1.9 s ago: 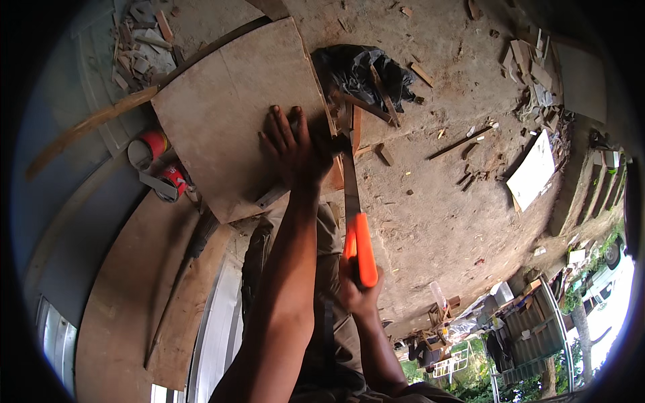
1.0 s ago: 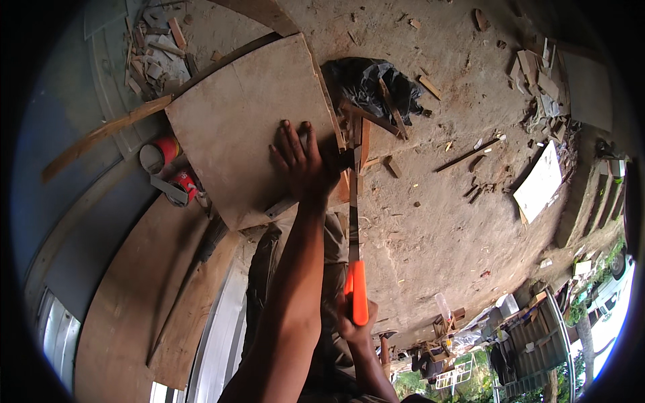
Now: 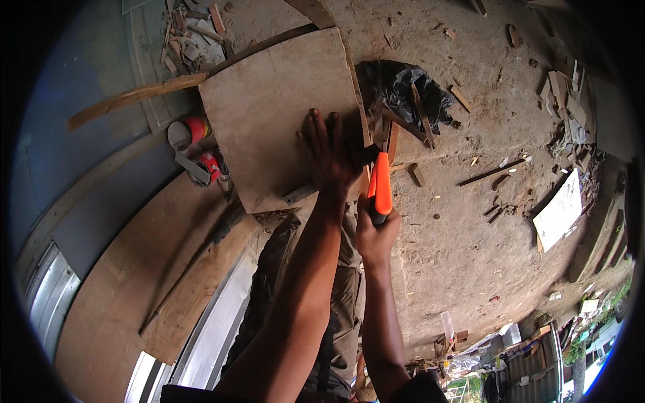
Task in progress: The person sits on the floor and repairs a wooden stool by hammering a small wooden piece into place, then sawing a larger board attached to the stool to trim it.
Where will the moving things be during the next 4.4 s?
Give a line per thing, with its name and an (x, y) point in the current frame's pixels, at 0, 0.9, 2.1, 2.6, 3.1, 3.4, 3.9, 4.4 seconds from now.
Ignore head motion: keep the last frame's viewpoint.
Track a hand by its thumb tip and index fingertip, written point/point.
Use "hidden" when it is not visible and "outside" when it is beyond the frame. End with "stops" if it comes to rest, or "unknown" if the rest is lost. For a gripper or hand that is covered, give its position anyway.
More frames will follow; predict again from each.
hand saw with orange handle: (382, 166) (362, 246) (362, 195) (394, 240) (406, 193) (397, 205) (396, 231) (409, 225)
narrow dark wooden strip: (303, 192) (306, 191) (362, 149) (357, 152) (362, 149) (359, 158) (320, 233) (338, 206)
left hand: (362, 142)/(334, 116) (348, 143)/(330, 114) (339, 140)/(327, 113) (340, 141)/(330, 112) (368, 157)/(360, 133) (368, 164)/(361, 144) (324, 163)/(339, 191) (302, 154)/(306, 151)
right hand: (361, 207)/(360, 219) (340, 290)/(344, 284) (340, 253)/(345, 249) (369, 272)/(371, 269) (373, 223)/(383, 216) (370, 238)/(379, 231) (371, 251)/(380, 241) (382, 255)/(387, 246)

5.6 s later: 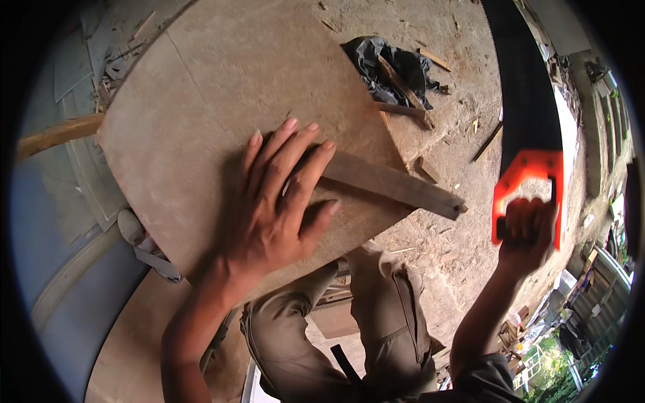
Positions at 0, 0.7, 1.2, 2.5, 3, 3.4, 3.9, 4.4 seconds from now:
hand saw with orange handle: (530, 131) (455, 130) (510, 231) (442, 301) (448, 296) stops
narrow dark wooden strip: (373, 179) (354, 147) (365, 139) (410, 138) (417, 146) stops
left hand: (329, 200)/(329, 146) (265, 137)/(254, 105) (333, 99)/(309, 103) (377, 131)/(339, 72) (387, 135)/(342, 71) (384, 131)/(341, 70) (381, 134)/(344, 79) (383, 136)/(351, 79)
right hand: (555, 207)/(535, 230) (452, 172)/(451, 153) (489, 263)/(474, 264) (436, 331)/(431, 324) (445, 330)/(439, 325) stops

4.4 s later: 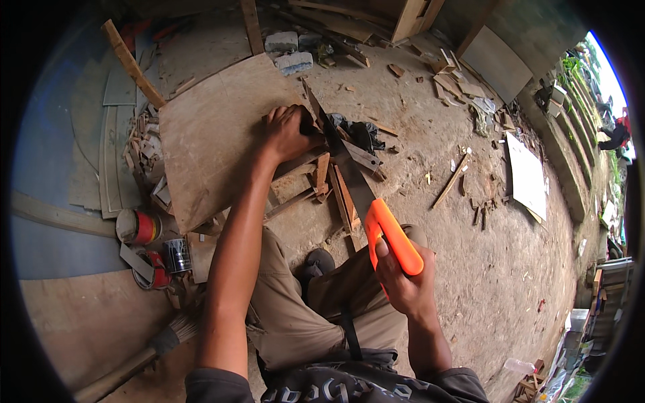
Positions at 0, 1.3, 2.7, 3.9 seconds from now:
narrow dark wooden strip: (349, 151) (327, 142) (327, 138) (352, 156)

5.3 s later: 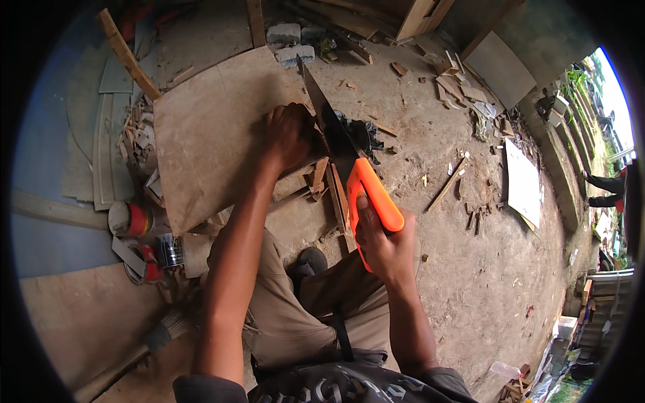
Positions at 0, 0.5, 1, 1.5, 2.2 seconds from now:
hand saw with orange handle: (348, 159) (347, 167) (349, 160) (349, 163) (367, 206)
narrow dark wooden strip: (316, 138) (313, 125) hidden hidden hidden
left hand: (307, 122)/(307, 119) (305, 87)/(298, 105) (312, 95)/(304, 112) stops
right hand: (359, 202)/(356, 219) (358, 213)/(354, 229) (365, 211)/(364, 230) (371, 216)/(363, 229) (387, 275)/(376, 279)

